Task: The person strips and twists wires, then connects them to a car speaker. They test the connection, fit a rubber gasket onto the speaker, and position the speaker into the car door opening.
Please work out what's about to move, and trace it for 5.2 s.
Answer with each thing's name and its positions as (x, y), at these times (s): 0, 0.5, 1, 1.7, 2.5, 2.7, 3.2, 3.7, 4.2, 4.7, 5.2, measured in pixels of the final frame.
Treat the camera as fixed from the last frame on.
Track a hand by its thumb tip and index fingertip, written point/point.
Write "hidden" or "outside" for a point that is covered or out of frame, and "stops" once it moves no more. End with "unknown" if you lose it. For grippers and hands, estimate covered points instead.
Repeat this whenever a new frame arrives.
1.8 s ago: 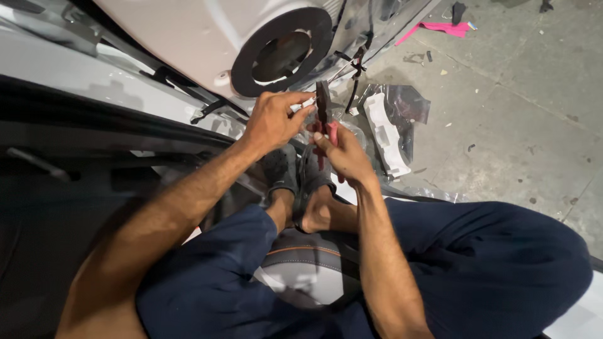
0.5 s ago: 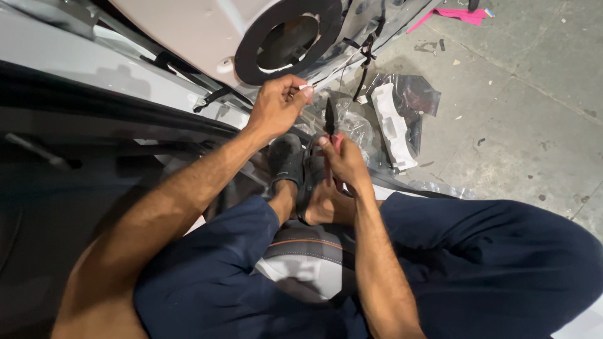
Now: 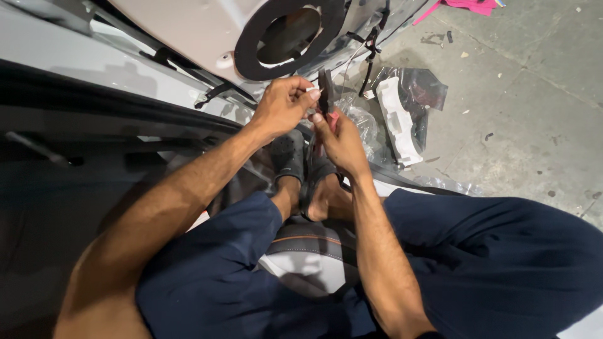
red-handled pliers: (329, 111) (329, 113) (357, 145) (373, 137) (365, 133) (364, 131) (381, 124) (379, 118) (378, 117) (380, 109) (378, 111)
black-taped speaker wires: (358, 55) (377, 59) (380, 56) (377, 59) (352, 53) (369, 57) (376, 72) (375, 74) (379, 73) (379, 80) (379, 78)
left hand: (317, 94)/(316, 93) (315, 105)/(314, 105) (328, 126)/(327, 108) (366, 58)/(374, 62) (310, 42)/(319, 48) (352, 70)/(353, 62) (393, 80)/(384, 70) (388, 80)/(376, 72) (390, 80)/(379, 73) (382, 86)/(383, 80) (381, 84)/(378, 79)
right hand: (315, 116)/(315, 121) (317, 116)/(324, 125) (356, 134)/(349, 137) (367, 130)/(371, 121) (358, 131)/(360, 120) (354, 130)/(357, 118) (362, 124)/(367, 114) (363, 119)/(362, 114) (365, 117)/(365, 109) (366, 110)/(365, 105) (362, 112)/(364, 108)

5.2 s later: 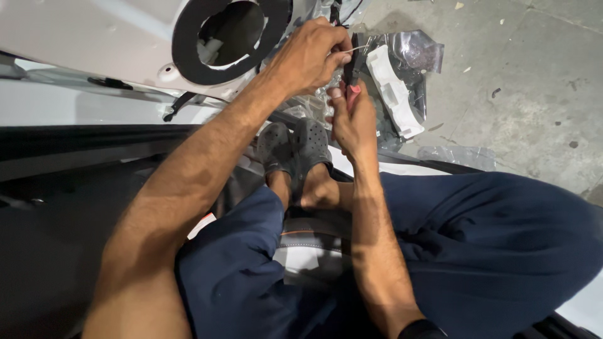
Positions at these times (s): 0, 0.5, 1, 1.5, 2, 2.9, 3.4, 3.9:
red-handled pliers: (352, 87) (357, 86) (366, 85) (389, 96) (379, 93) (353, 87) (354, 78) (352, 79)
left hand: (349, 57)/(345, 52) (352, 80)/(338, 48) (363, 76)/(357, 47) (352, 47)/(346, 21) (347, 39)/(353, 29) (352, 36)/(344, 41) (344, 58)/(332, 56) (337, 51)/(337, 52)
right hand: (335, 91)/(337, 86) (342, 89)/(343, 91) (352, 89)/(353, 92) (381, 92)/(381, 85) (367, 89)/(370, 78) (338, 91)/(342, 76) (339, 83)/(341, 73) (339, 83)/(342, 78)

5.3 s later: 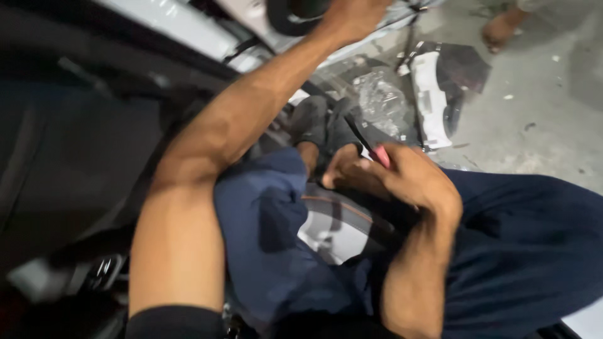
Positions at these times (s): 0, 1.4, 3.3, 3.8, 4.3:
red-handled pliers: (374, 152) hidden (318, 237) stops
black-taped speaker wires: hidden (417, 12) (412, 43) (409, 27) (412, 29)
right hand: (362, 165)/(377, 162) (310, 257)/(312, 253) unknown

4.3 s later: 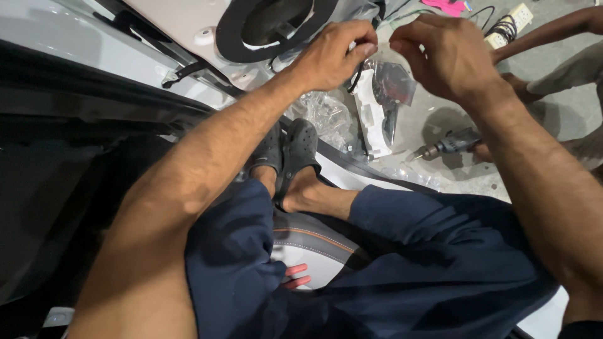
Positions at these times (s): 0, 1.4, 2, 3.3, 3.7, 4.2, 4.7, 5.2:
black-taped speaker wires: (373, 49) (372, 35) (368, 38) (372, 38) (375, 43) (374, 35) (375, 36) (376, 49)
left hand: (372, 48)/(371, 42) (372, 38)/(369, 36) (371, 45)/(371, 38) (369, 43)/(366, 39) (372, 45)/(373, 42) (369, 38)/(367, 37) (372, 41)/(371, 38) (373, 62)/(372, 48)
right hand: (398, 43)/(401, 42) (408, 37)/(417, 19) (399, 45)/(382, 39) (398, 38)/(396, 31) (396, 54)/(389, 56) (404, 30)/(407, 17) (411, 34)/(400, 35) (396, 53)/(397, 67)

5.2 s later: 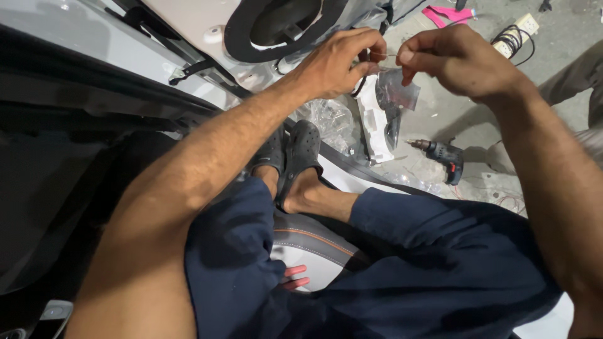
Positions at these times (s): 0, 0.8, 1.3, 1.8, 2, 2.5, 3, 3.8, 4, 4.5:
black-taped speaker wires: (383, 55) (377, 44) (383, 44) stops
left hand: (379, 68)/(378, 54) (371, 30)/(374, 23) (380, 45)/(380, 39) stops
right hand: (402, 60)/(403, 74) (404, 46)/(409, 39) (406, 40)/(401, 56) (417, 42)/(415, 32) (423, 40)/(417, 37) (431, 37)/(427, 34) (409, 35)/(416, 38) (414, 40)/(419, 34) (416, 36)/(420, 38) (434, 24)/(425, 44)

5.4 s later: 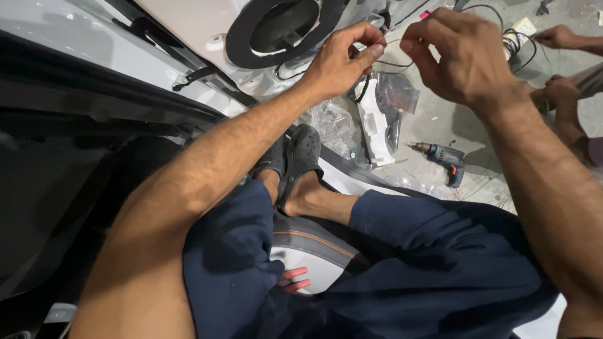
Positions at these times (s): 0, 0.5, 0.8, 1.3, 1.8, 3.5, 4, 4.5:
round black car speaker: hidden hidden hidden hidden hidden outside outside (241, 333)
left hand: (382, 49)/(382, 47) (384, 25)/(386, 13) (377, 37)/(380, 24) (360, 20)/(362, 10) (351, 10)/(357, 5) (277, 335)/outside (266, 335)/outside (266, 321)/outside
right hand: (409, 45)/(416, 40) (415, 66)/(410, 72) (425, 53)/(420, 57) (441, 41)/(431, 55) (434, 60)/(429, 79) unknown

